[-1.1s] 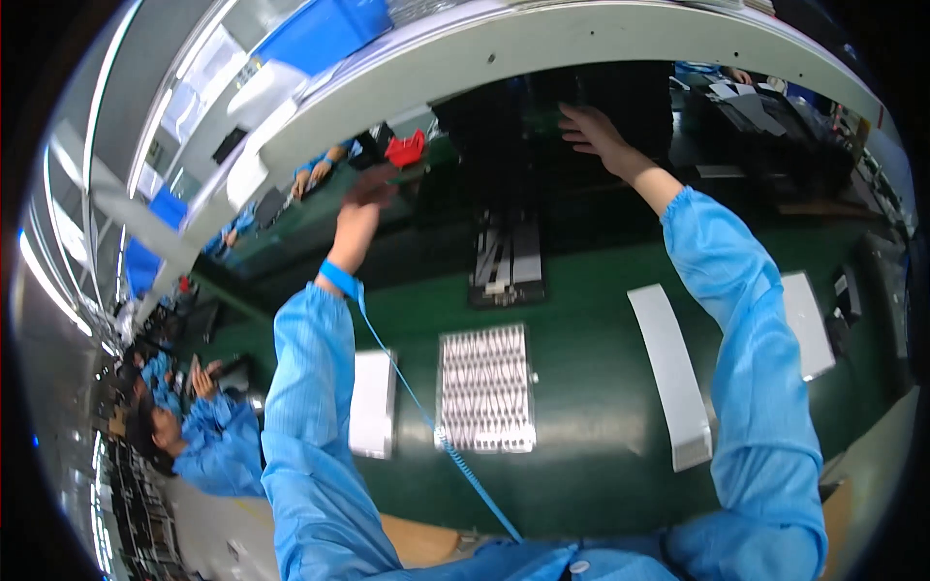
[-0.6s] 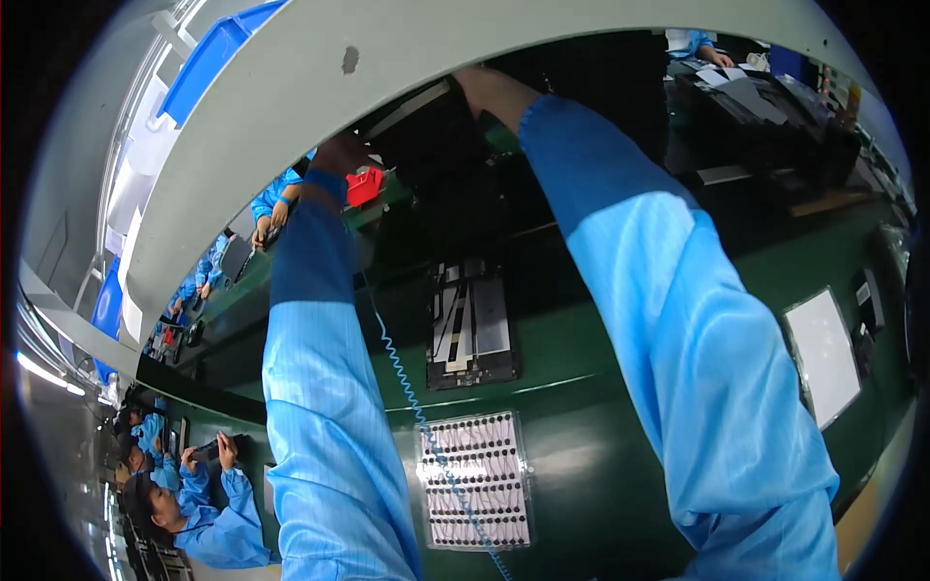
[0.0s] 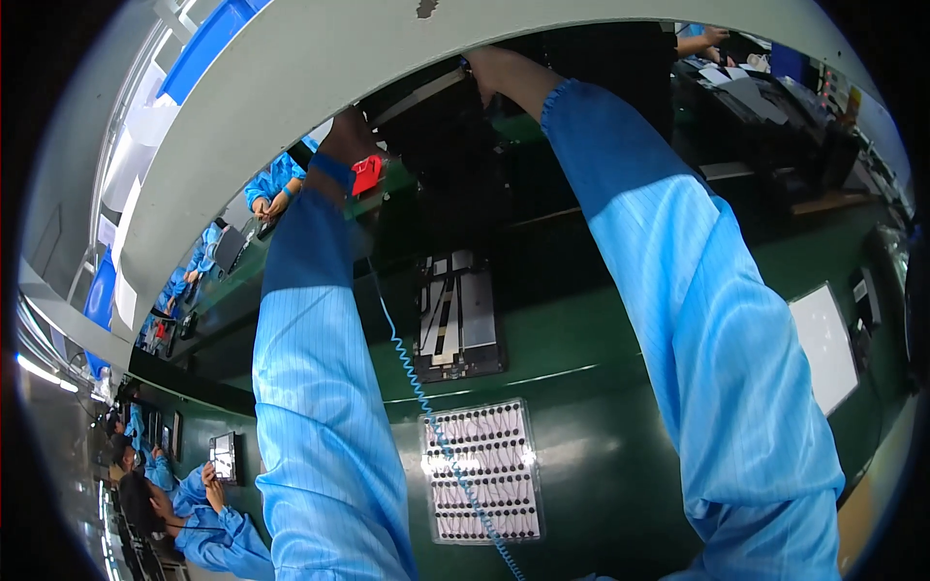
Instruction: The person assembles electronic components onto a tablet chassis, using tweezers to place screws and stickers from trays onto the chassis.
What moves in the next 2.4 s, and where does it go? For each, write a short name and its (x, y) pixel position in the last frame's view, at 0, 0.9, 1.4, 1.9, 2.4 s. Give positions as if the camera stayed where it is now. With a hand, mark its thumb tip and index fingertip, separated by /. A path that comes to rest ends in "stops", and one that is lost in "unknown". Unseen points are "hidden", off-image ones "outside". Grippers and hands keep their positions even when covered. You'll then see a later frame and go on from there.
black tablet chassis with silver panels: (417, 99) (435, 120) (601, 338) (617, 512) (587, 488)
left hand: (345, 73)/(378, 90) (326, 85)/(357, 82) (456, 461)/(465, 390) outside/(529, 547) outside/(513, 569)
right hand: (430, 26)/(451, 51) (459, 24)/(470, 41) (714, 449)/(685, 345) outside/(682, 516) (754, 465)/(753, 444)

